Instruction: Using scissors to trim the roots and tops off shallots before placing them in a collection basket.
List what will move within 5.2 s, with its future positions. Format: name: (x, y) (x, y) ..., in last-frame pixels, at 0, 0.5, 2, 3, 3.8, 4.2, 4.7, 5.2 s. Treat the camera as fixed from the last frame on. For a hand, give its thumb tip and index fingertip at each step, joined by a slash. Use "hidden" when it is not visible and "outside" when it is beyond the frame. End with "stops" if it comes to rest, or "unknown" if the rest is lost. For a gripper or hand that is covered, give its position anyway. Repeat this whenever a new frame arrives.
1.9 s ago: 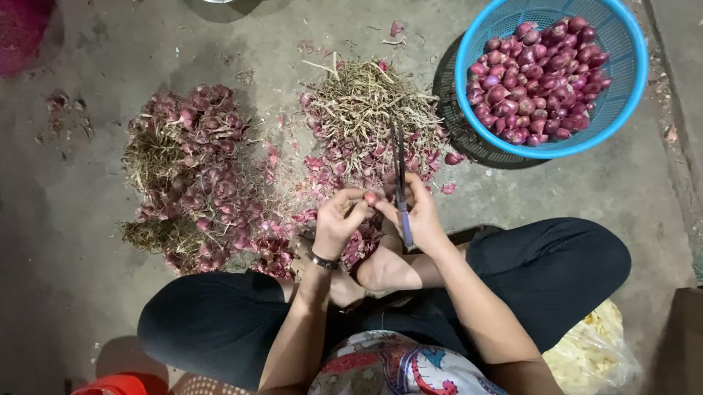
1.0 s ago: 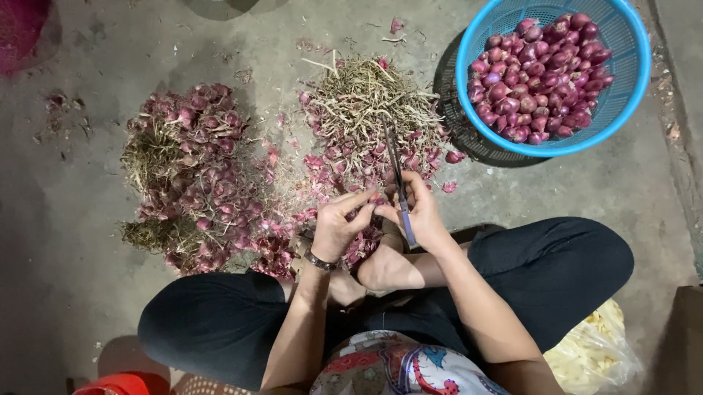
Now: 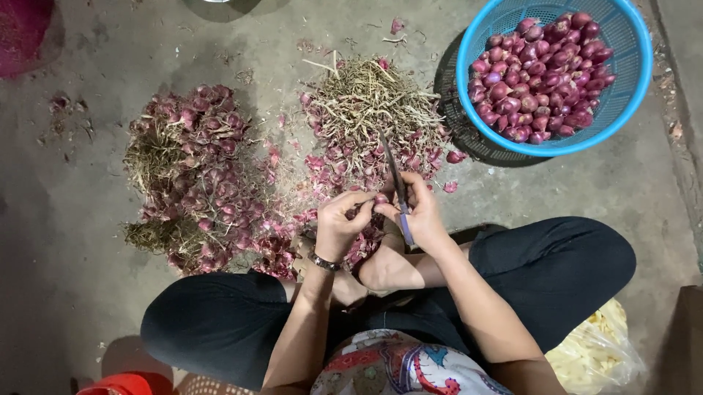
scissors with purple handles: (400, 192) (401, 190) (442, 171) (378, 201) (375, 190) (386, 205) (383, 214) (396, 200)
bunch of shallots with dry stalks: (371, 113) (371, 113) (360, 116) (393, 130) stops
purple shallot: hidden hidden hidden (328, 166) (352, 189) (360, 206) (357, 208) (364, 219)
left hand: (370, 202)/(376, 196) (367, 198)/(377, 193) (356, 157)/(351, 158) (339, 168)/(334, 164) (352, 197)/(349, 174) (354, 220)/(356, 190) (344, 215)/(352, 193) (321, 192)/(340, 189)
right hand: (374, 211)/(391, 178) (371, 207)/(389, 177) (424, 161)/(438, 160) (371, 206)/(380, 209) (351, 206)/(371, 184) (359, 224)/(380, 199) (360, 223)/(381, 198) (364, 223)/(380, 193)

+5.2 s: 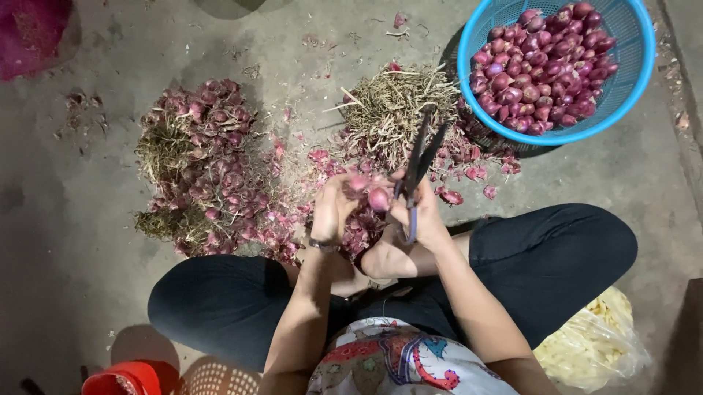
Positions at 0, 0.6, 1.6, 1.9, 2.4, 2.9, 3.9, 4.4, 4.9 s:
scissors with purple handles: (411, 180) (412, 175) (386, 194) (370, 194) (391, 185) (382, 196) (562, 133) (395, 193) (391, 192)
purple shallot: (379, 199) (373, 201) (337, 172) (333, 175) (365, 192) (351, 176) hidden hidden hidden
left hand: (337, 176)/(354, 173) (365, 191)/(374, 212) (332, 173)/(326, 169) (337, 178)/(330, 176) (372, 197)/(360, 183) (355, 177)/(349, 174) (369, 162)/(362, 152) (356, 173)/(351, 166) (355, 175)/(347, 171)
right hand: (380, 203)/(394, 173) (386, 200)/(395, 175) (372, 209)/(386, 184) (359, 213)/(369, 189) (370, 198)/(385, 185) (374, 216)/(383, 194) (526, 130)/(558, 132) (391, 199)/(401, 200) (383, 204)/(394, 201)

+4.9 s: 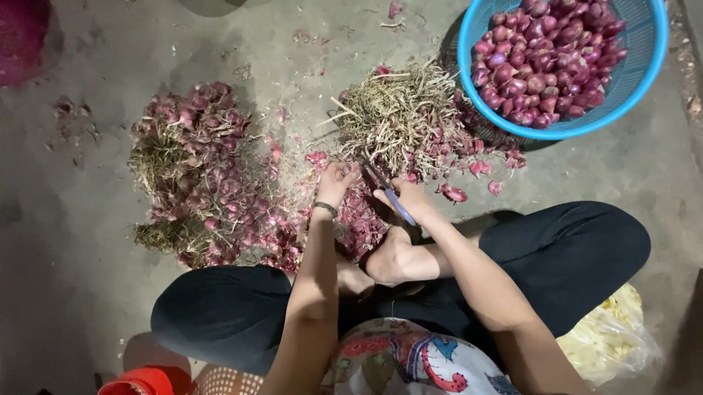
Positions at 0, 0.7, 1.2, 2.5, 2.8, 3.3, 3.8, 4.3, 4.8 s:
scissors with purple handles: (386, 187) (382, 191) (398, 179) (399, 176) (395, 181) (396, 184) (387, 185) (386, 185) (393, 179)
purple shallot: (348, 170) (366, 192) (370, 190) (357, 195) (375, 193) (374, 200) (374, 210) (380, 212) (378, 199)
left hand: (349, 171)/(340, 167) (373, 207)/(361, 183) (377, 209)/(368, 175) (349, 197)/(350, 189) (364, 207)/(369, 189) (355, 192)/(360, 190) (384, 216)/(371, 200) (371, 207)/(373, 217) (377, 207)/(373, 196)
right hand: (378, 199)/(389, 195) (372, 202)/(376, 170) (371, 206)/(388, 177) (376, 200)/(383, 174) (365, 207)/(383, 176) (378, 205)/(381, 184) (377, 202)/(375, 196) (381, 195)/(385, 207) (378, 188)/(379, 190)

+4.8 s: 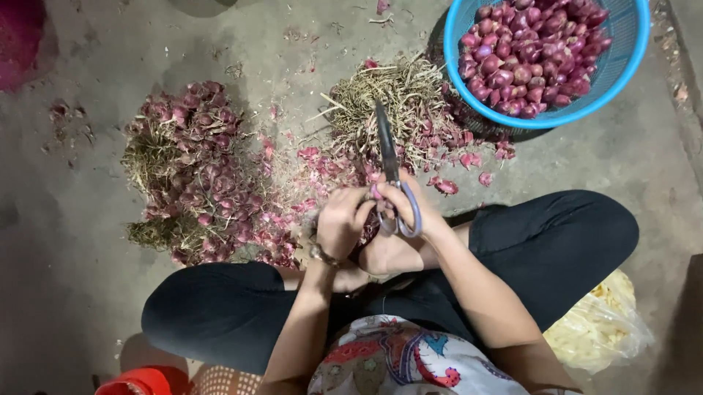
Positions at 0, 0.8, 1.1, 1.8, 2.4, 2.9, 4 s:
scissors with purple handles: (391, 172) (529, 97) (564, 94) (394, 192) (383, 192) (377, 194) (416, 168)
purple shallot: (377, 192) (492, 109) (524, 89) (612, 35) stops
small red shallot: hidden hidden hidden (355, 179) (335, 169) (323, 175) (385, 201)
left hand: (375, 201)/(371, 190) (353, 171)/(354, 177) (352, 169)/(356, 165) (363, 182)/(363, 179) (337, 171)/(336, 155) (337, 179)/(333, 164) (384, 208)/(385, 188)
right hand: (377, 181)/(377, 184) (495, 120)/(479, 129) (550, 77)/(563, 77) (388, 207)/(397, 194) (381, 213)/(388, 185) (374, 216)/(382, 190) (385, 191)/(395, 169)

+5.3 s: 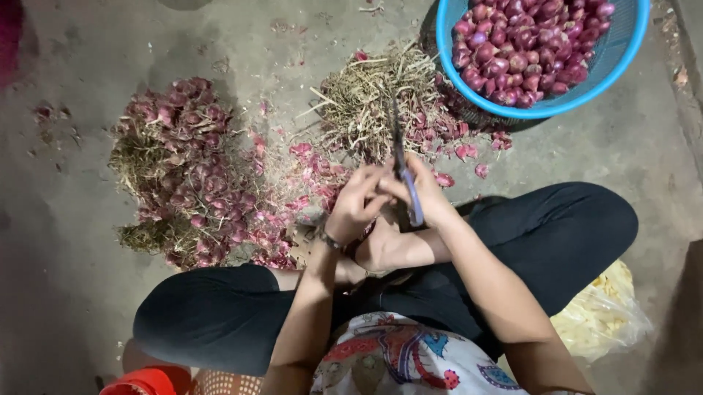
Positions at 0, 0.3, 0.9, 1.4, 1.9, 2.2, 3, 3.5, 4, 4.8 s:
scissors with purple handles: (400, 162) (549, 95) (387, 190) (380, 178) (372, 164) (394, 161) (404, 169) (375, 192) (392, 168) (397, 173)
small red shallot: (383, 182) (498, 98) hidden hidden hidden hidden hidden hidden hidden hidden
round red shallot: hidden hidden (332, 173) (338, 172) (351, 179) (353, 183) (352, 185) (354, 196) (371, 189) (363, 184)
left hand: (393, 196)/(393, 170) (347, 172)/(349, 165) (337, 173)/(332, 166) (344, 177)/(332, 163) (351, 186)/(341, 166) (357, 190)/(350, 169) (351, 189)/(345, 175) (355, 187)/(351, 206) (356, 192)/(354, 172) (368, 194)/(358, 183)
right hand: (376, 182)/(390, 165) (520, 89)/(542, 91) (377, 186)/(393, 194) (369, 184)/(382, 184) (355, 190)/(362, 165) (359, 182)/(374, 157) (370, 182)/(391, 156) (365, 207)/(372, 178) (380, 182)/(375, 176) (371, 183)/(384, 169)

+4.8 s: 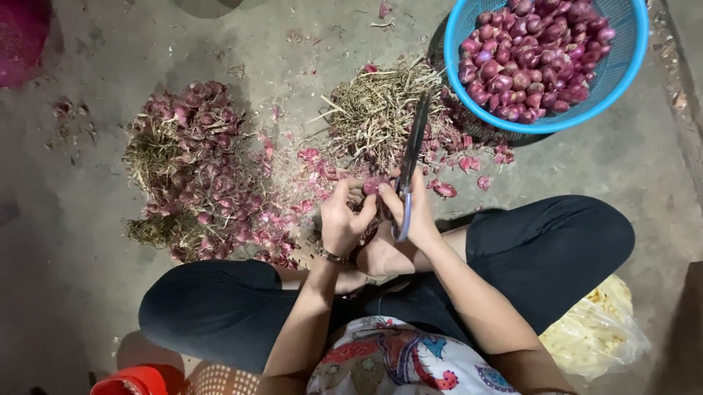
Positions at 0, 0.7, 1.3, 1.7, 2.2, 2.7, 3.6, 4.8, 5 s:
scissors with purple handles: (405, 178) (405, 175) (393, 184) (392, 183) (392, 179) (394, 183) (400, 189) (405, 175) (400, 177)
round red shallot: (371, 187) (371, 190) (369, 193) (369, 193) (369, 190) (371, 188) (376, 194) (381, 205) (382, 206)
left hand: (375, 196)/(367, 185) (371, 200)/(362, 183) (359, 198)/(364, 190) (364, 196)/(364, 187) (360, 191)/(364, 186) (365, 193)/(362, 186) (359, 205)/(360, 188) (373, 212)/(377, 191) (372, 210)/(378, 192)
right hand: (380, 186)/(392, 174) (378, 187)/(389, 178) (369, 196)/(380, 187) (368, 196)/(380, 188) (369, 195)/(381, 188) (369, 200)/(380, 184) (372, 210)/(386, 179) (385, 187)/(389, 182) (381, 193)/(380, 189)

